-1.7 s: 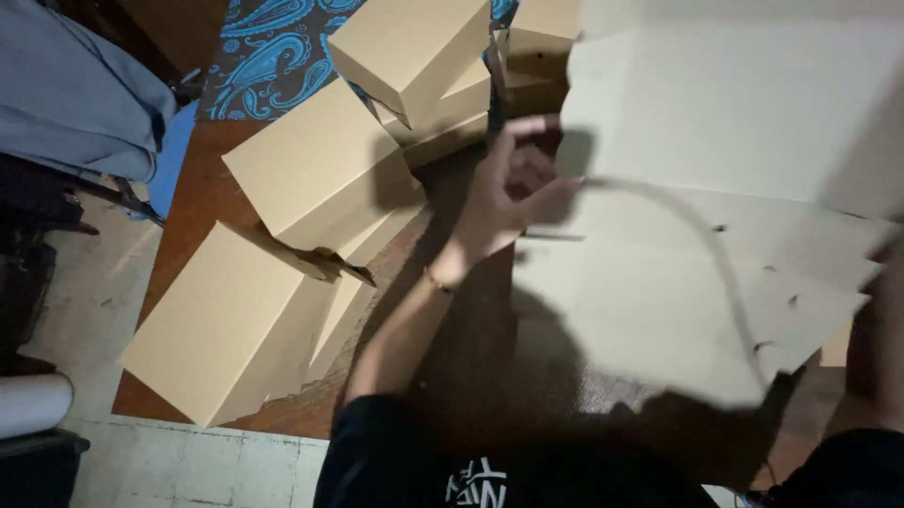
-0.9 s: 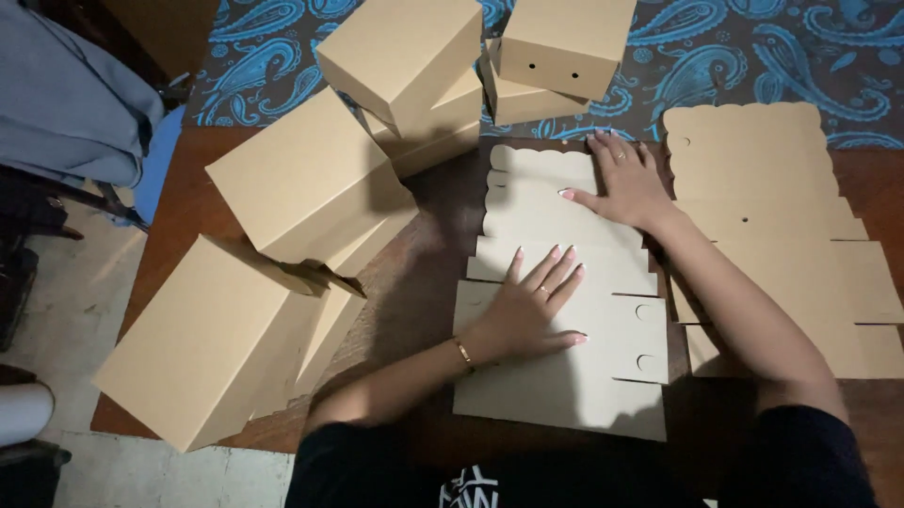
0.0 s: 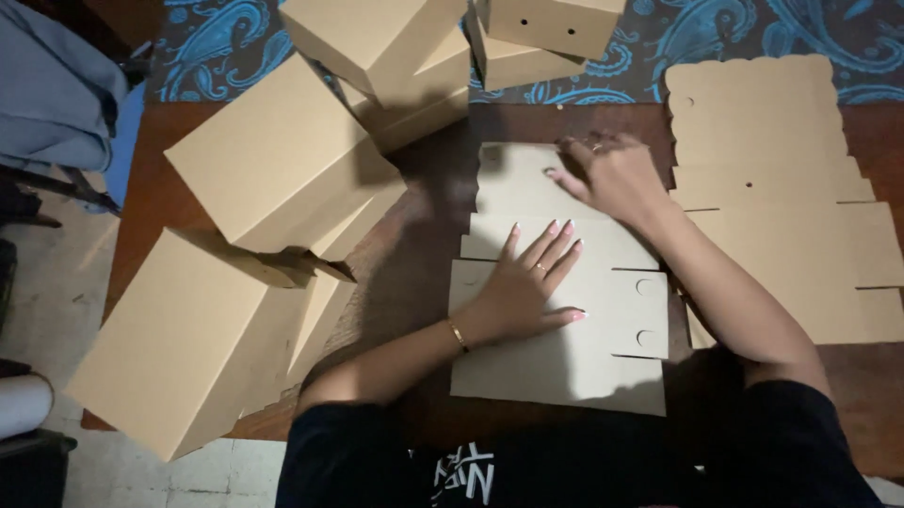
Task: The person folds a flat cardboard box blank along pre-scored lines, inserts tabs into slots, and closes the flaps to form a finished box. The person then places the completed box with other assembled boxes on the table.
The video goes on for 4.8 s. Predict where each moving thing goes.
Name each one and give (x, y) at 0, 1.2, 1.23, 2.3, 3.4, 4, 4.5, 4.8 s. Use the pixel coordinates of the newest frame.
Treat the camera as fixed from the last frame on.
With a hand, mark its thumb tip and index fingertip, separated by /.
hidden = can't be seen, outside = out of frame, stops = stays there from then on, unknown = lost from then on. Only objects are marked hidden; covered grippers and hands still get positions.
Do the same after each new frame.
scalloped cardboard box blank with white inside: (559, 261) (559, 255) (559, 255) (566, 268) (558, 241) (557, 243) (556, 235) (561, 234)
left hand: (581, 319)/(581, 248) (580, 316)/(579, 248) (580, 316)/(579, 248) (583, 338)/(573, 290) (573, 404)/(575, 317) (525, 322)/(525, 306) (521, 309)/(529, 268) (521, 311)/(517, 259)
right hand: (551, 178)/(569, 148) (559, 205)/(560, 166) (559, 205)/(561, 165) (577, 294)/(556, 219) (576, 332)/(562, 303) (602, 333)/(614, 320) (558, 330)/(550, 279) (570, 327)/(587, 287)

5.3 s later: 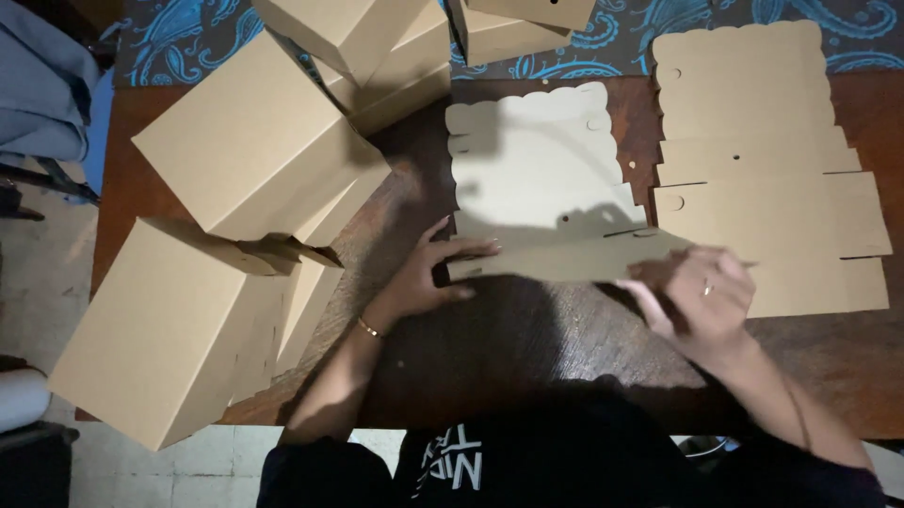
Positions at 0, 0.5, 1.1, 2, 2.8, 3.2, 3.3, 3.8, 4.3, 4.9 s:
scalloped cardboard box blank with white inside: (545, 230) (546, 208) (543, 209) (545, 210) (547, 208) (547, 210) (547, 209) (545, 208) (541, 208) (539, 219)
left hand: (476, 287)/(495, 245) (478, 252)/(449, 198) (489, 266)/(471, 208) (491, 270)/(473, 212) (494, 274)/(474, 213) (501, 289)/(472, 212) (502, 291)/(464, 205) (498, 287)/(454, 192) (468, 239)/(428, 187) (441, 283)/(479, 282)
right hand: (618, 280)/(643, 282) (513, 281)/(507, 222) (516, 283)/(506, 226) (516, 284)/(507, 228) (518, 285)/(509, 229) (519, 284)/(509, 229) (520, 284)/(508, 230) (521, 283)/(508, 228) (516, 282)/(508, 233) (740, 215)/(688, 165)

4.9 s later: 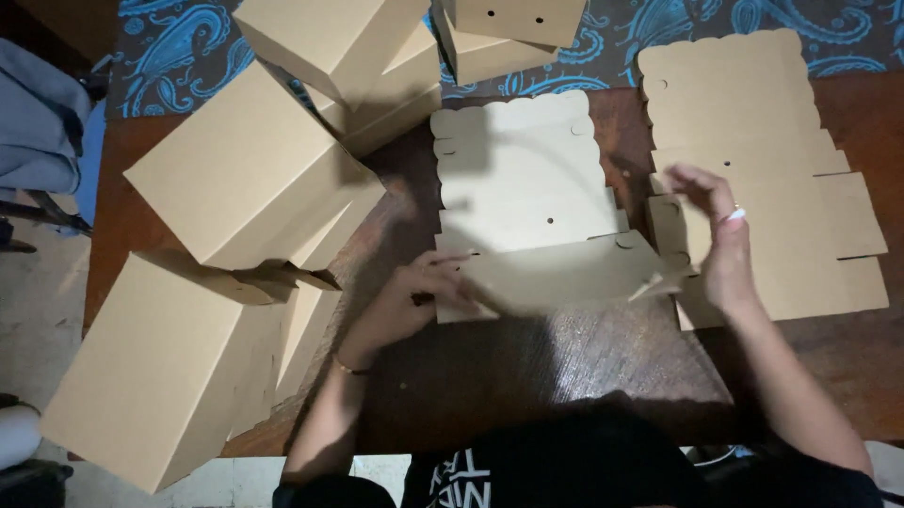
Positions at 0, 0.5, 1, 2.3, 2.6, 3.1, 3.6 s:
scalloped cardboard box blank with white inside: (531, 236) (520, 249) (517, 254) (537, 264) stops
left hand: (437, 304)/(474, 301) (425, 303)/(442, 256) (470, 183)/(415, 135) (503, 209)/(486, 153) stops
right hand: (730, 225)/(676, 177) (635, 217)/(636, 194) (563, 173)/(610, 119) (550, 189)/(556, 141) (554, 183)/(573, 129) (597, 143)/(593, 129) (584, 162)/(585, 125)

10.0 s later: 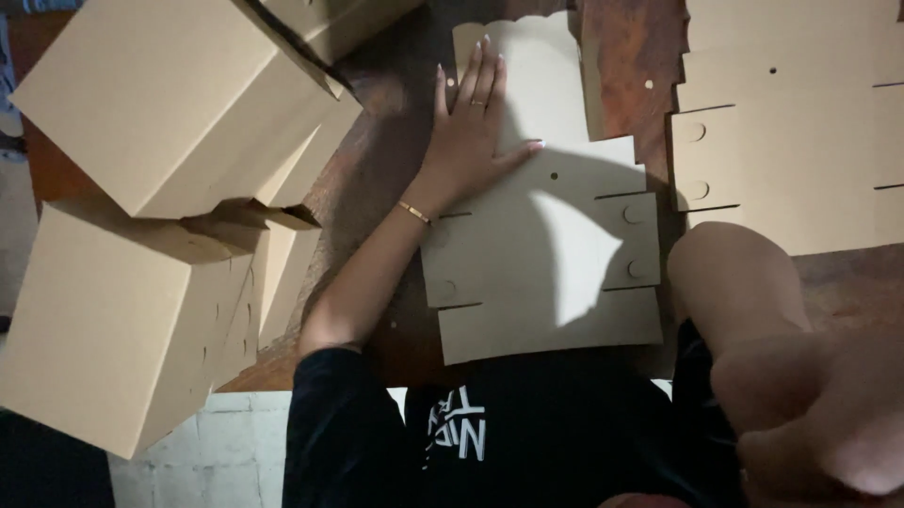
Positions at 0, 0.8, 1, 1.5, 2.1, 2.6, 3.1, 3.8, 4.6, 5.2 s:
scalloped cardboard box blank with white inside: (534, 192) (532, 201) (532, 201) (533, 201) (531, 209) (533, 201) (538, 199) (529, 176) stops
left hand: (543, 145)/(501, 58) (542, 152)/(504, 54) (496, 186)/(451, 98) (470, 228)/(428, 161) (503, 269)/(492, 196) (489, 258)/(452, 187) (458, 256)/(431, 216) (501, 281)/(507, 220) (498, 273)/(514, 219) (497, 273)/(511, 218)
right hand: (652, 65)/(645, 142) (650, 154)/(683, 118) (658, 187)/(677, 137) (619, 221)/(628, 162) (555, 267)/(554, 204) (603, 242)/(620, 181) (629, 227)/(657, 193) (567, 271)/(554, 218) (582, 261)/(563, 216) (616, 252)/(611, 227)

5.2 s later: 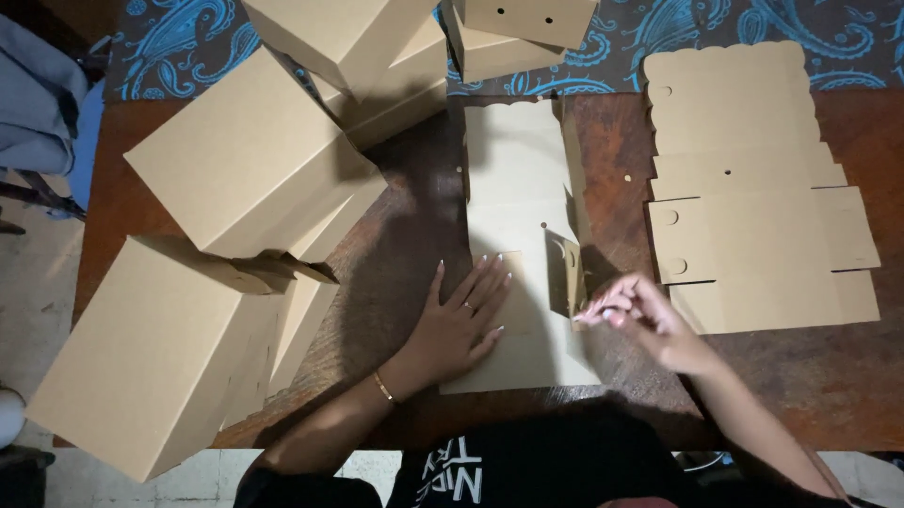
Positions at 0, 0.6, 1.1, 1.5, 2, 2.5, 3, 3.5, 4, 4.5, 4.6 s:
left hand: (499, 330)/(512, 279) (501, 329)/(512, 279) (440, 308)/(481, 286) (483, 354)/(497, 278) (527, 366)/(526, 297) (531, 366)/(527, 299) (528, 361)/(528, 301) (545, 150)/(550, 132) (580, 89)/(565, 95) (562, 114)/(574, 94) (562, 113)/(574, 93)
right hand: (606, 314)/(600, 291) (593, 315)/(581, 255) (531, 365)/(537, 289) (530, 367)/(537, 288) (523, 392)/(526, 298) (522, 392)/(530, 302) (524, 394)/(529, 307) (600, 150)/(625, 157) (590, 131)/(593, 138) (592, 121)/(591, 125) (592, 119)/(591, 123)

